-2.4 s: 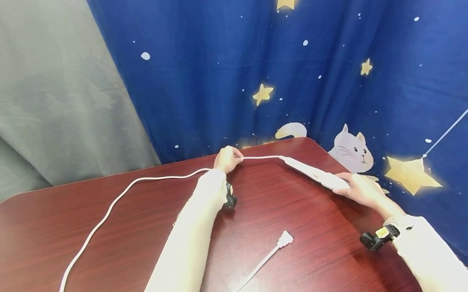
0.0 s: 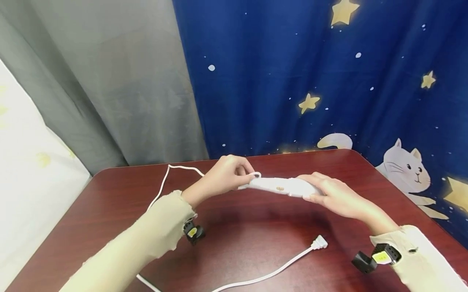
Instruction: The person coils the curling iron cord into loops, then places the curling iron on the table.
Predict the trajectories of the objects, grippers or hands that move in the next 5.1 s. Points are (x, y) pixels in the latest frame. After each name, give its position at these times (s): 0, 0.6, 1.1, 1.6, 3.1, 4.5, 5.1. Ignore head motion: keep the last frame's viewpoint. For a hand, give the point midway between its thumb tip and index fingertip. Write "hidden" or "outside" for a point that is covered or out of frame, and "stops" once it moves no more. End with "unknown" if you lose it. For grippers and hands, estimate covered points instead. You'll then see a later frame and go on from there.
white curling iron with cord: (282, 187) (280, 168) (273, 195) (271, 215) (275, 188) (272, 200) (275, 174)
left hand: (250, 179) (236, 188) (232, 196) (229, 182) (228, 195) (244, 194) (238, 184)
right hand: (295, 189) (299, 176) (295, 198) (290, 215) (297, 194) (289, 203) (295, 184)

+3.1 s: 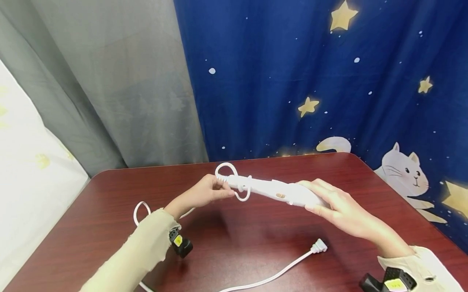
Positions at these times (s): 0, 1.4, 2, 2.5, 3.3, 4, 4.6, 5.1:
white curling iron with cord: (275, 191) (272, 202) (275, 176) (279, 178) (269, 216) (268, 217) (276, 183) (277, 179)
left hand: (228, 197) (244, 196) (238, 186) (233, 194) (225, 189) (230, 188) (239, 207) (234, 200)
right hand: (297, 197) (289, 205) (295, 187) (298, 189) (290, 217) (285, 215) (294, 192) (295, 189)

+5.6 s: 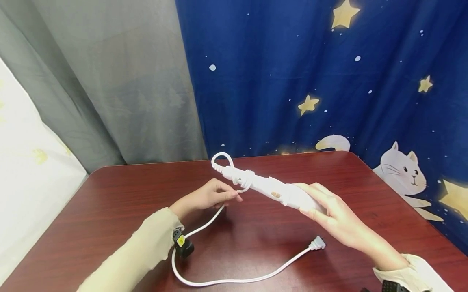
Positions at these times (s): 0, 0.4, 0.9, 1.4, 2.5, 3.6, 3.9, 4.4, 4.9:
white curling iron with cord: (272, 189) (272, 203) (268, 223) (269, 222) (269, 184) (285, 175) (286, 165) (284, 164) (272, 196)
left hand: (234, 199) (229, 192) (222, 190) (227, 188) (242, 210) (211, 201) (224, 215) (227, 206) (222, 188)
right hand: (292, 198) (294, 208) (289, 222) (286, 220) (286, 190) (300, 184) (303, 177) (304, 176) (297, 200)

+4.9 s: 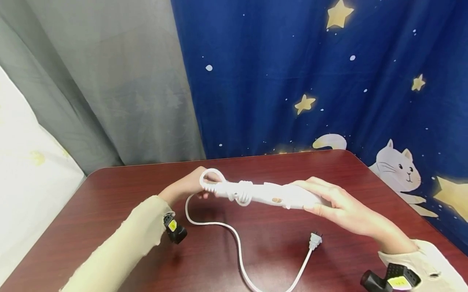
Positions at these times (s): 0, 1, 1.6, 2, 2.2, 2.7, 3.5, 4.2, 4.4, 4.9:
white curling iron with cord: (269, 194) (265, 215) (265, 188) (265, 183) (263, 190) (266, 180) (273, 164) (271, 207) (269, 218) (261, 230)
left hand: (219, 187) (229, 177) (238, 199) (240, 192) (236, 174) (239, 182) (232, 195) (227, 183) (224, 186) (230, 194)
right hand: (294, 198) (283, 213) (283, 191) (283, 187) (279, 190) (284, 183) (296, 174) (295, 207) (291, 217) (278, 225)

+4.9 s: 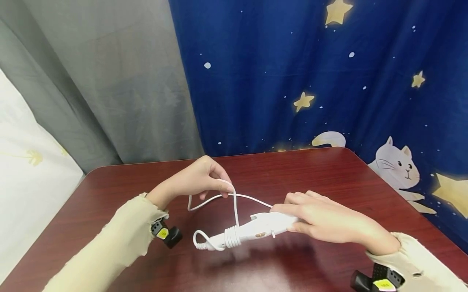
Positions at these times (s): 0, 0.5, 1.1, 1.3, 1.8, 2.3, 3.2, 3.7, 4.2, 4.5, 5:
white curling iron with cord: (259, 228) (261, 201) (265, 167) (265, 163) (273, 157) (263, 179) (257, 226) (264, 187) (264, 176) (266, 173) (269, 165)
left hand: (228, 192) (227, 204) (234, 193) (232, 189) (224, 198) (226, 194) (226, 194) (230, 200) (238, 205) (234, 202) (223, 198)
right hand: (276, 222) (277, 200) (284, 174) (286, 173) (294, 168) (284, 184) (274, 219) (284, 189) (285, 182) (287, 180) (293, 173)

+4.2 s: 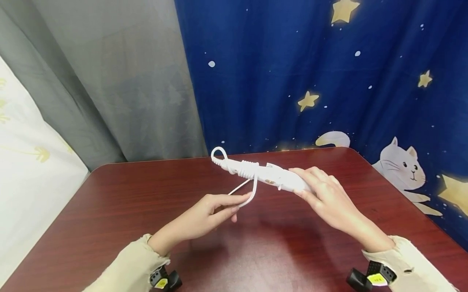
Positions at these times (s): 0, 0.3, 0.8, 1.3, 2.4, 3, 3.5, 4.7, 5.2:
white curling iron with cord: (268, 175) (270, 172) (273, 164) (263, 199) (259, 211) (267, 173) (268, 167) (255, 229) (259, 216)
left hand: (241, 204) (238, 200) (226, 196) (224, 187) (236, 184) (242, 189) (240, 200) (227, 195) (233, 193)
right hand: (288, 182) (291, 180) (297, 173) (287, 198) (274, 209) (283, 178) (288, 173) (273, 224) (275, 212)

